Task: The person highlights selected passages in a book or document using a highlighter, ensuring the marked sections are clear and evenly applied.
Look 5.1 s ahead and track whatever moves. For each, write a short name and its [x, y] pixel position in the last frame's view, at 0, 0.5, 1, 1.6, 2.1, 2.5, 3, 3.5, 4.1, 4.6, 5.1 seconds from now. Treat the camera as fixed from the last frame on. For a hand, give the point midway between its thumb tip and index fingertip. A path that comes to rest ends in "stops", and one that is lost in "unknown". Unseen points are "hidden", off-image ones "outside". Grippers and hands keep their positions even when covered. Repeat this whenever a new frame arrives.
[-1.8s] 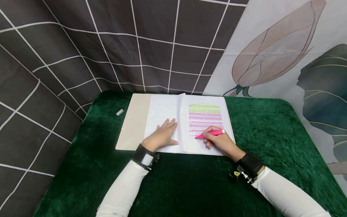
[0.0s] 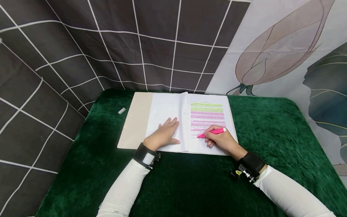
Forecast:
pink highlighter: [212, 133] [213, 133] [215, 133] [216, 133] [217, 133] [218, 133] [220, 134] [222, 134] [224, 134] stops
right hand: [207, 135] [208, 134] [210, 135] [211, 135] [212, 135] [213, 135] [214, 135] [216, 135] [218, 135] stops

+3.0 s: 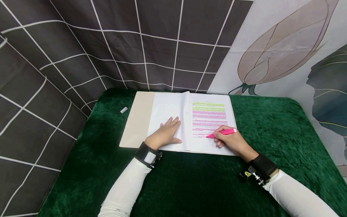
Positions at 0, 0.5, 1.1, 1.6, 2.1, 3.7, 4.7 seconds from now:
pink highlighter: [222, 133] [224, 134] [226, 133] [227, 134] [228, 134] [234, 135] [239, 135]
right hand: [216, 134] [218, 134] [220, 134] [221, 135] [222, 135] [228, 135] [232, 136]

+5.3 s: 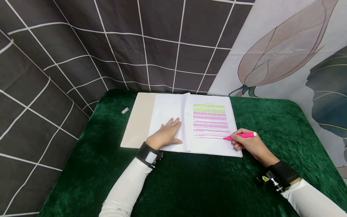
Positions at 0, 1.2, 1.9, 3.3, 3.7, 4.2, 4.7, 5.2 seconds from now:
pink highlighter: [240, 136] [245, 137] [247, 137] [229, 134] [215, 134] [209, 133] stops
right hand: [234, 136] [238, 137] [240, 137] [223, 134] [210, 134] [204, 134] stops

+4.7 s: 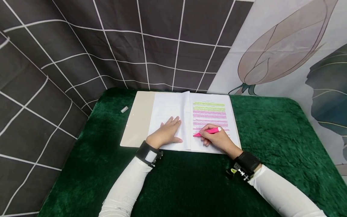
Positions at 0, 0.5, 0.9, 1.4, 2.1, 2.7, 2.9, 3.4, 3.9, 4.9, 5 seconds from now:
pink highlighter: [208, 132] [207, 132] [207, 133] [208, 132] [209, 132] [210, 132] [211, 132] [212, 132] [214, 133] [217, 133] [217, 133]
right hand: [202, 134] [202, 134] [202, 134] [202, 134] [203, 134] [205, 134] [206, 134] [207, 134] [209, 134] stops

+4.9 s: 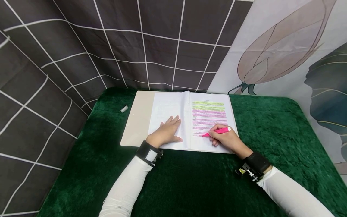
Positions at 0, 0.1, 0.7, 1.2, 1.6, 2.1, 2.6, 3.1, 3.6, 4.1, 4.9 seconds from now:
pink highlighter: [217, 132] [217, 132] [221, 129] [241, 117] [250, 118] [247, 122] stops
right hand: [211, 134] [211, 134] [215, 129] [235, 114] [248, 114] [245, 118] stops

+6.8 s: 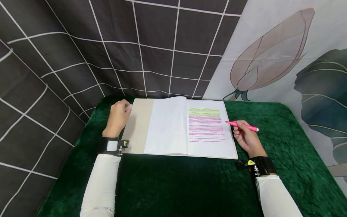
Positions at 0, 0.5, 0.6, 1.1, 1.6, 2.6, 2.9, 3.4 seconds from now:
pink highlighter: [242, 126] [245, 116] [246, 112] [244, 102] [236, 103] [220, 111] [219, 111] [217, 111]
translucent highlighter cap: [130, 107] [138, 100] [142, 99] [161, 98] [180, 100] [193, 110] stops
left hand: [132, 106] [141, 99] [145, 99] [166, 98] [185, 101] [197, 108] stops
right hand: [241, 122] [243, 112] [244, 108] [238, 98] [228, 99] [211, 110] [209, 110] [207, 110]

